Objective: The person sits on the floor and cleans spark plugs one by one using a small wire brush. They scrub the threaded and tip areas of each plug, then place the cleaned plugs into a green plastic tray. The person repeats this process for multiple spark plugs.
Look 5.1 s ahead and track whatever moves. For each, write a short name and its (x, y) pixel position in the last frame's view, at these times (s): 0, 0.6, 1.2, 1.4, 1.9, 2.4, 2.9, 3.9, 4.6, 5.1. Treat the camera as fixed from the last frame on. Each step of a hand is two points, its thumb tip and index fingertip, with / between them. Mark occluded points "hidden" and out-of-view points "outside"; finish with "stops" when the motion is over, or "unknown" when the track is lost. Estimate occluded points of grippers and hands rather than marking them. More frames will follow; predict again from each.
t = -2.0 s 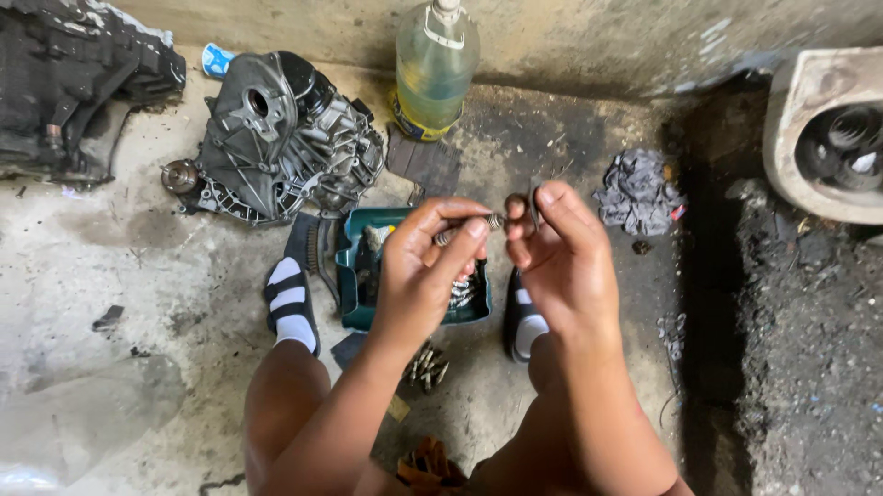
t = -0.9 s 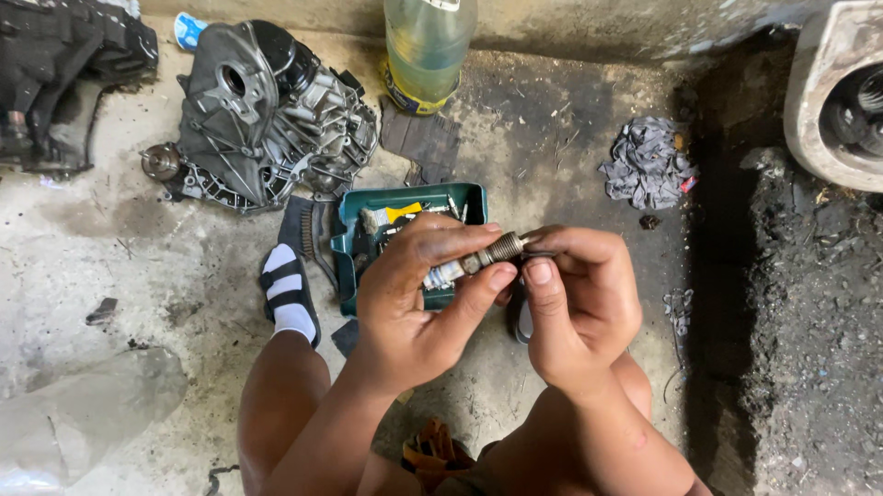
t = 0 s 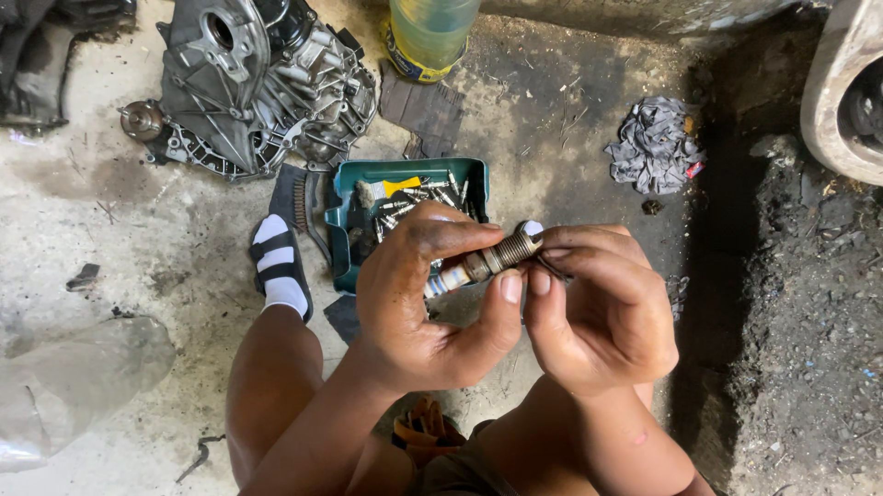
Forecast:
spark plug with white insulator: (479, 265) (485, 271) (507, 261) (508, 259) (507, 252) (506, 250) (509, 249) (501, 244) (499, 240) (488, 230)
small folded piece of dark sandpaper: (552, 263) (553, 266) (549, 268) (548, 268) (538, 265) (540, 261) (544, 252) (528, 245) (529, 243) (526, 228)
left hand: (513, 277)/(488, 233) (523, 278)/(496, 234) (514, 276)/(507, 243) (512, 277)/(511, 241) (503, 275)/(507, 249) (507, 270)/(505, 239) (515, 265)/(510, 235) (504, 258)/(500, 233) (503, 256)/(499, 231) (499, 253)/(507, 227)
right hand: (541, 260)/(570, 250) (541, 262)/(572, 252) (530, 260)/(568, 255) (531, 264)/(567, 258) (524, 256)/(556, 257) (522, 254)/(555, 252) (529, 249)/(561, 253) (520, 245)/(548, 244) (519, 245)/(546, 244) (520, 234)/(539, 229)

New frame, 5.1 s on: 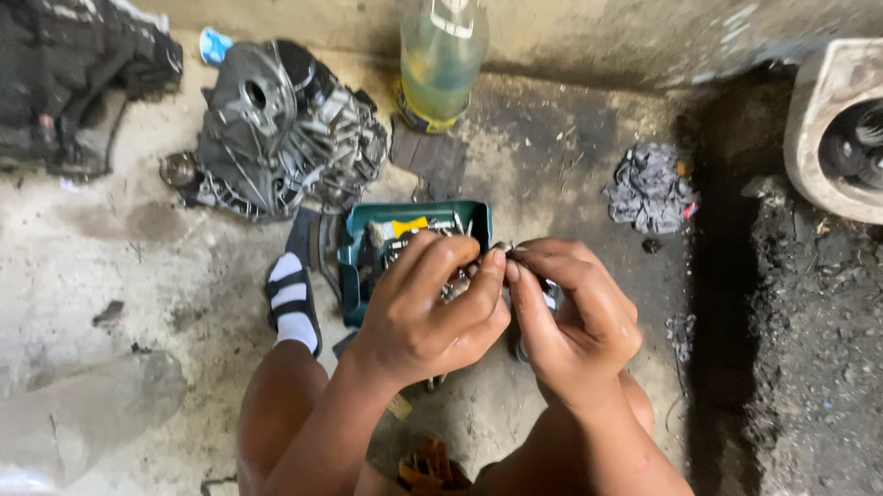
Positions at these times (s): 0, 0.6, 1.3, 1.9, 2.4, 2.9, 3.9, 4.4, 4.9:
spark plug with white insulator: (486, 259) (470, 228) (476, 242) (474, 247) (473, 249) (476, 258) (464, 269) (451, 262) (469, 259)
small folded piece of dark sandpaper: (520, 258) (529, 252) (511, 251) (526, 235) (498, 237) (511, 262) (505, 273) (490, 256) (497, 272)
left hand: (497, 281)/(502, 255) (458, 242)/(468, 216) (457, 237)/(485, 227) (462, 243)/(471, 235) (462, 251)/(460, 252) (464, 238)/(460, 242) (480, 267)/(458, 251) (458, 258)/(448, 247) (464, 254)/(458, 246)
right hand: (515, 263)/(531, 258) (533, 261)/(545, 248) (516, 258)/(525, 243) (527, 234)/(544, 227) (497, 238)/(509, 238) (507, 263)/(530, 254) (502, 263)/(520, 265) (494, 263)/(507, 259) (497, 266)/(510, 262)

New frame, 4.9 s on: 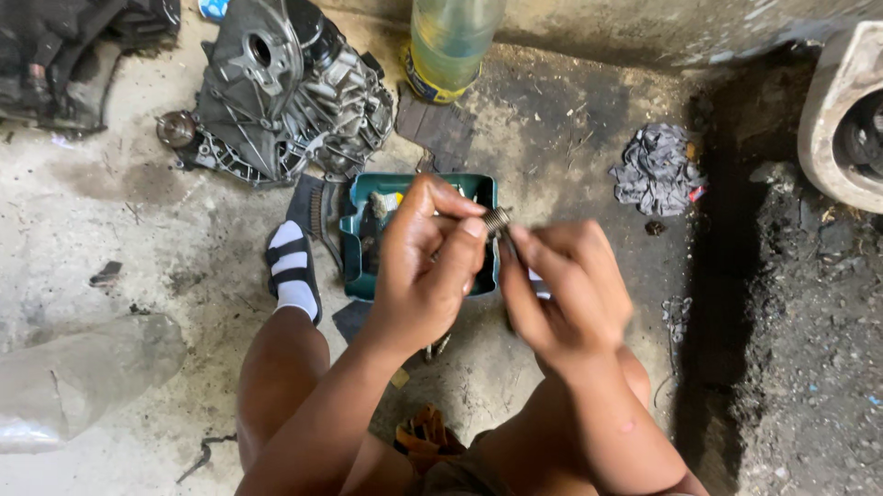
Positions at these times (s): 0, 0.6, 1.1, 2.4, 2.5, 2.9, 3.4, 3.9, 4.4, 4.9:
spark plug with white insulator: (480, 229) (484, 224) (483, 220) (486, 217) (485, 218) (475, 225) (474, 217) (471, 214) (479, 215) (481, 207)
small folded piece of dark sandpaper: (509, 242) (514, 230) (511, 238) (518, 235) (512, 218) (508, 229) (492, 227) (488, 235) (491, 238) (504, 233)
left hand: (476, 224)/(469, 216) (478, 223)/(471, 215) (473, 216)/(468, 214) (479, 201)/(477, 218) (472, 203)/(473, 219) (467, 204)/(477, 222) (453, 204)/(463, 227) (448, 199)/(455, 227) (461, 201)/(462, 212) (465, 200)/(464, 205)
right hand: (509, 237)/(524, 233) (513, 229)/(529, 224) (508, 231)/(524, 229) (514, 229)/(527, 230) (514, 224)/(522, 215) (510, 232)/(525, 230) (496, 232)/(506, 224) (489, 233)/(502, 225) (493, 232)/(509, 231) (502, 229)/(519, 231)

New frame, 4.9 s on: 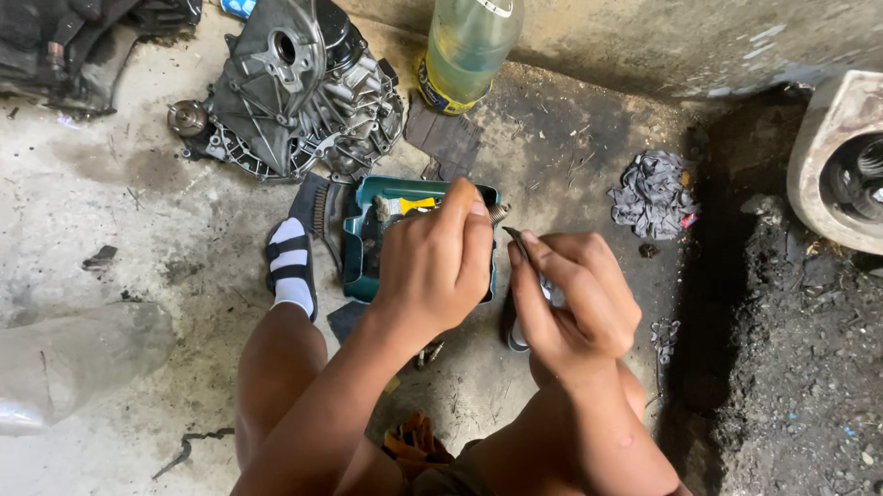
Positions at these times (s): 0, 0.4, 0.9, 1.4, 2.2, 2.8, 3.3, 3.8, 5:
spark plug with white insulator: (494, 215) (492, 214) (494, 213) (498, 222) (499, 224) (497, 221) (496, 219) (477, 181) (458, 243)
small folded piece of dark sandpaper: (517, 241) (503, 229) (506, 234) (509, 242) (515, 248) (511, 239) (510, 236) (530, 227) (501, 249)
left hand: (480, 207)/(478, 213) (478, 211)/(475, 210) (483, 213)/(472, 218) (486, 220)/(475, 227) (484, 219)/(481, 223) (484, 217)/(479, 220) (482, 215)/(479, 216) (465, 175)/(465, 180) (469, 224)/(463, 232)
right hand: (516, 237)/(533, 240) (508, 239)/(517, 232) (511, 243)/(520, 230) (510, 244)/(523, 237) (513, 247)/(528, 247) (515, 245)/(529, 237) (514, 242)/(525, 232) (525, 226)/(539, 231) (505, 247)/(523, 252)

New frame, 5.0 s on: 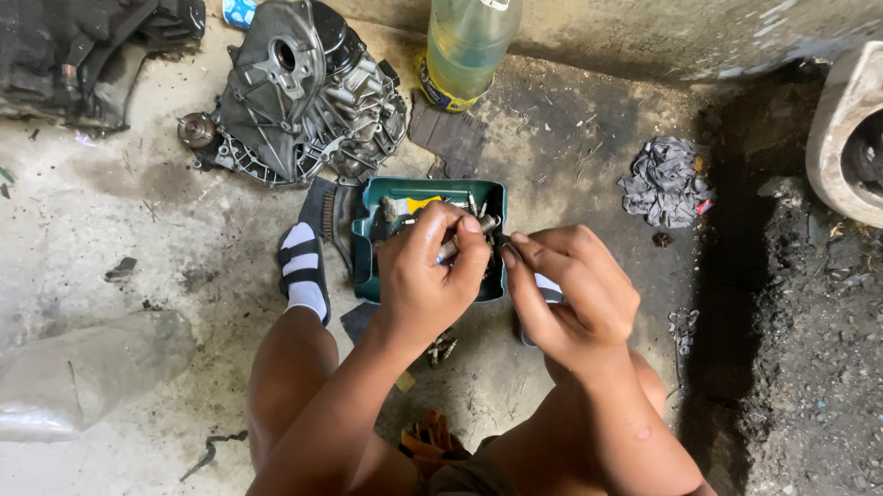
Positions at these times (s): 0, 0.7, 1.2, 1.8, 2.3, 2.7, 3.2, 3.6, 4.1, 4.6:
right hand: (509, 242)/(527, 245) (497, 249)/(508, 240) (502, 244)/(514, 244) (506, 249)/(518, 249) (507, 249)/(520, 249) (507, 249)/(516, 243) (503, 250)/(511, 241) (504, 256)/(519, 257) (501, 257)/(513, 254) (491, 255)/(500, 253)

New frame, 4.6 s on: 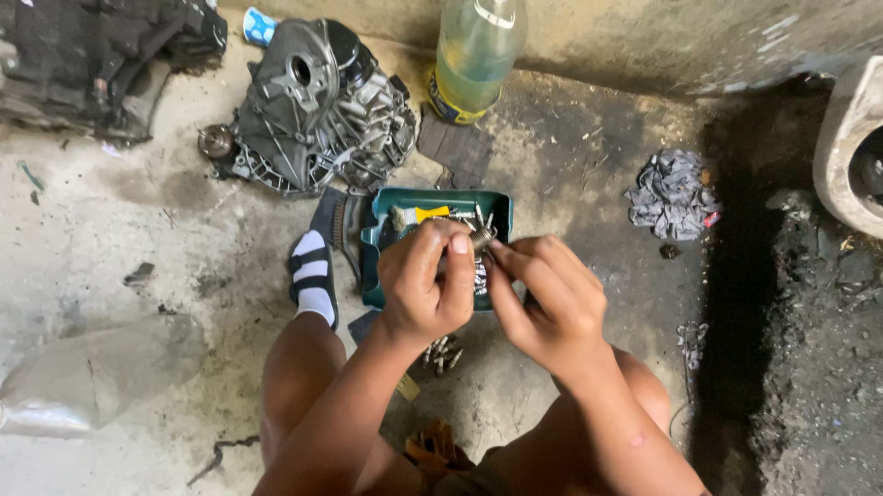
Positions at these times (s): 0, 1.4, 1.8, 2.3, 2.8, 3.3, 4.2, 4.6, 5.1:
small folded piece of dark sandpaper: (490, 252) (495, 259) (497, 256) (493, 261) (500, 267) (499, 269) (501, 267) (507, 270) (497, 258)
left hand: (461, 233)/(466, 236) (464, 236)/(464, 240) (467, 240)/(465, 243) (465, 242)/(463, 243) (467, 242)/(464, 248) (465, 244)/(462, 247) (473, 250)/(468, 253) (467, 248)/(465, 249) (465, 246)/(462, 249)
right hand: (493, 260)/(501, 257) (498, 267)/(506, 259) (501, 259)/(510, 256) (495, 264)/(503, 255) (503, 263)/(517, 267) (504, 263)/(516, 267) (504, 271)/(516, 267) (510, 267)/(526, 269) (502, 266)/(510, 260)

